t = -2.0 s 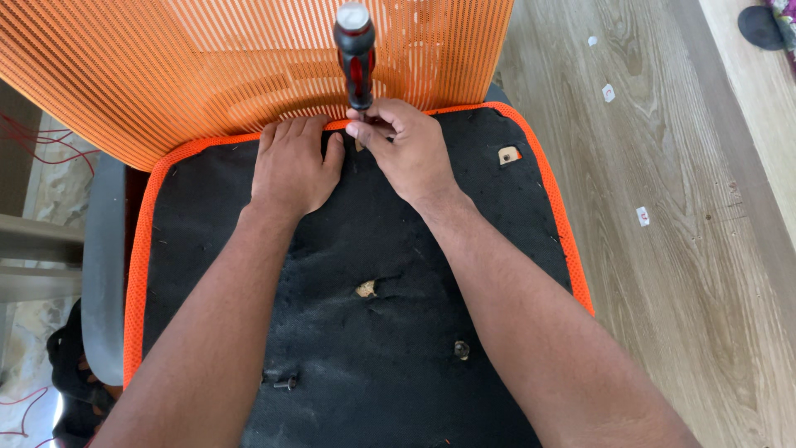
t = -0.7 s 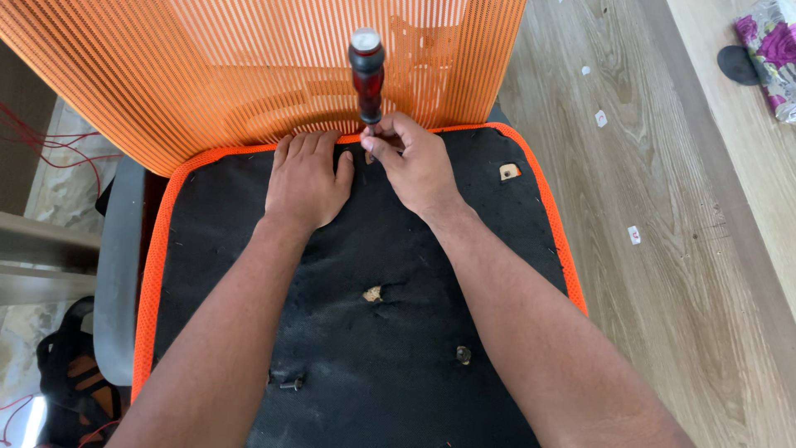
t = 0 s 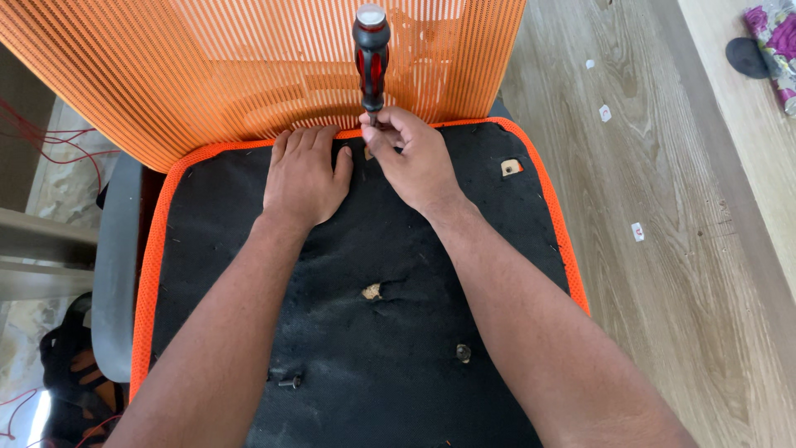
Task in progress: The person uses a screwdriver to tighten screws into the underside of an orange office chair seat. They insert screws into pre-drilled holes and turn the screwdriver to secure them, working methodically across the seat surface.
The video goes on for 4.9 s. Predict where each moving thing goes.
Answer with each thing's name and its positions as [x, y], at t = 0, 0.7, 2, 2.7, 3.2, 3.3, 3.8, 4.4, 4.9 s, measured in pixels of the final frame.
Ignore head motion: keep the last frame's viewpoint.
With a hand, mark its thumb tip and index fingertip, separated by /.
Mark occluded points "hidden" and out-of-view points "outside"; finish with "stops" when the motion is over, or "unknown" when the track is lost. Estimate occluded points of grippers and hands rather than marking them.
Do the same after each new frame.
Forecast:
red and black screwdriver: [372, 68] [393, 72] [362, 89] [373, 77] [382, 71] [372, 75] [374, 77] [386, 84] [393, 87]

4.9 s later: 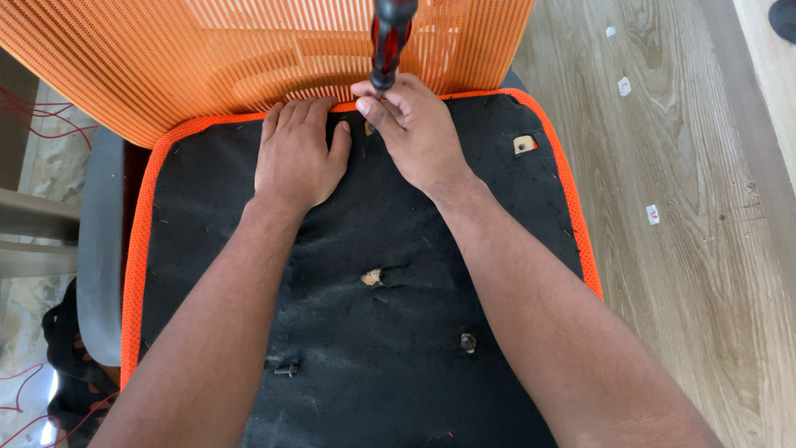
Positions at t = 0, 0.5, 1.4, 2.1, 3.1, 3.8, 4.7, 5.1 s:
red and black screwdriver: [388, 47] [405, 54] [265, 97] [348, 100] [477, 110] [494, 112] [432, 110] [464, 106]
left hand: [345, 125]/[326, 99] [343, 128]/[325, 100] [264, 215]/[252, 185] [378, 228]/[362, 197] [446, 209]/[438, 196] [449, 200]/[439, 197] [447, 200]/[432, 202] [452, 198]/[441, 193]
right hand: [363, 109]/[358, 93] [372, 103]/[363, 88] [256, 172]/[245, 158] [368, 161]/[354, 146] [444, 177]/[447, 159] [445, 167]/[443, 144] [441, 171]/[442, 151] [448, 166]/[447, 146]

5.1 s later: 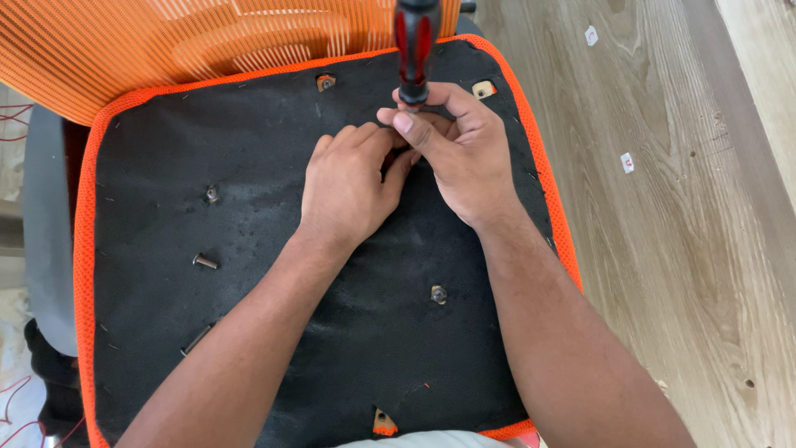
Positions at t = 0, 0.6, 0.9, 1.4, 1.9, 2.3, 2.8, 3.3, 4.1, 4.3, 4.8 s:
red and black screwdriver: [415, 55] [428, 50] [437, 48] [426, 56] [456, 62] [455, 60] [437, 56] [441, 50] [427, 51] [430, 55] [423, 52]
left hand: [414, 155]/[402, 152] [413, 155]/[398, 153] [414, 156]/[403, 149] [414, 143]/[414, 133] [416, 141]/[414, 133] [414, 146]/[417, 136] [411, 147]/[412, 127] [411, 147]/[409, 134] [414, 147]/[413, 142] [411, 148]/[410, 134] [415, 140]/[410, 143]
right hand: [405, 119]/[403, 100] [412, 114]/[410, 101] [411, 119]/[401, 99] [405, 122]/[394, 99] [405, 116]/[387, 94] [406, 113]/[391, 82] [403, 123]/[388, 99] [406, 119]/[393, 93] [405, 124]/[393, 109] stops

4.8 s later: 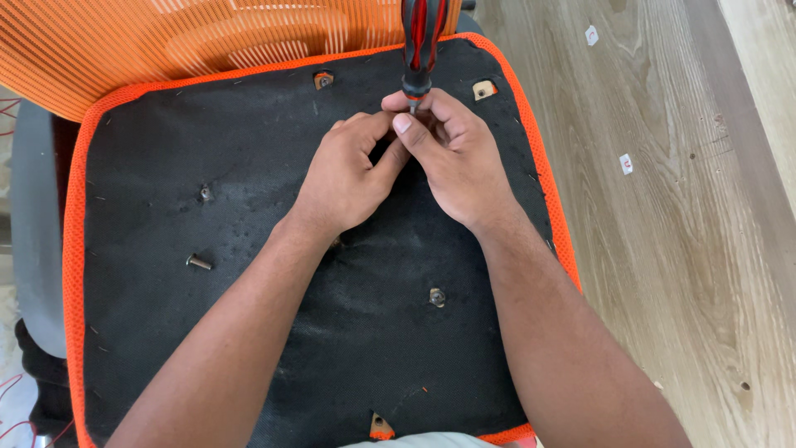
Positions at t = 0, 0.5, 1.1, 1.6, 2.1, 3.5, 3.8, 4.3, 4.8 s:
red and black screwdriver: [420, 47] [433, 49] [451, 54] [410, 52] [423, 47] [429, 40] [403, 55] [413, 34] [436, 44]
left hand: [412, 138]/[408, 141] [410, 142]/[406, 129] [413, 143]/[403, 138] [410, 141]/[402, 130] [418, 177]/[375, 92] [419, 176]/[378, 95] stops
right hand: [401, 121]/[388, 106] [400, 117]/[385, 98] [400, 114]/[384, 91] [397, 120]/[380, 99] [401, 123]/[391, 102] [412, 114]/[398, 110] [393, 128]/[405, 111] [403, 111]/[394, 103] [399, 110]/[408, 104]

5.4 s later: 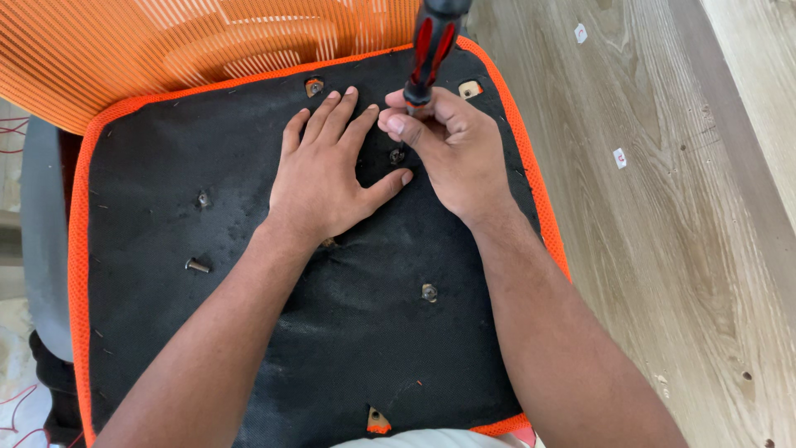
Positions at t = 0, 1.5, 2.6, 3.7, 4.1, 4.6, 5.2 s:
red and black screwdriver: [428, 57] [411, 62] [406, 61] [421, 64] [468, 117] [433, 72] [406, 68]
left hand: [409, 178]/[371, 107] [411, 178]/[373, 108] [404, 175]/[375, 109] [401, 176]/[372, 110] [400, 175]/[372, 113] [399, 171]/[385, 128] [393, 167]/[388, 150]
right hand: [395, 117]/[392, 101] [400, 119]/[389, 104] [397, 121]/[386, 112] [390, 134]/[387, 123] [396, 121]/[394, 116] [387, 134]/[389, 128] [387, 131]/[386, 119]

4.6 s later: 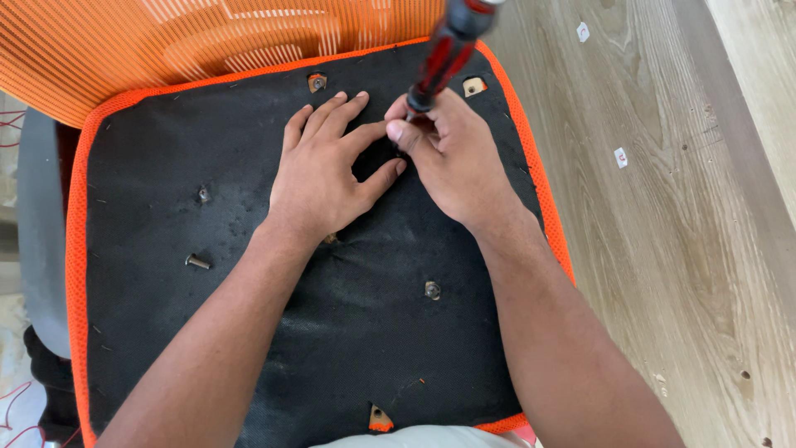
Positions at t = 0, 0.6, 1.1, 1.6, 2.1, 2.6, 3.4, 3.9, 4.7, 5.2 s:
red and black screwdriver: [440, 65] [413, 60] [413, 55] [417, 47] [418, 44] [409, 48] [408, 40] [394, 37] [409, 38] [403, 32]
left hand: [403, 166]/[389, 122] [397, 162]/[392, 144] [400, 157]/[391, 143] [400, 153]/[392, 136] [396, 157]/[388, 135] [381, 153]/[378, 120] stops
right hand: [392, 128]/[394, 122] [392, 125]/[391, 112] [389, 125]/[397, 102] [390, 122]/[395, 91] [406, 120]/[401, 108] [397, 126]/[407, 119] [398, 119]/[386, 112] [403, 115]/[395, 108] [397, 114]/[385, 96] [404, 112]/[386, 103]

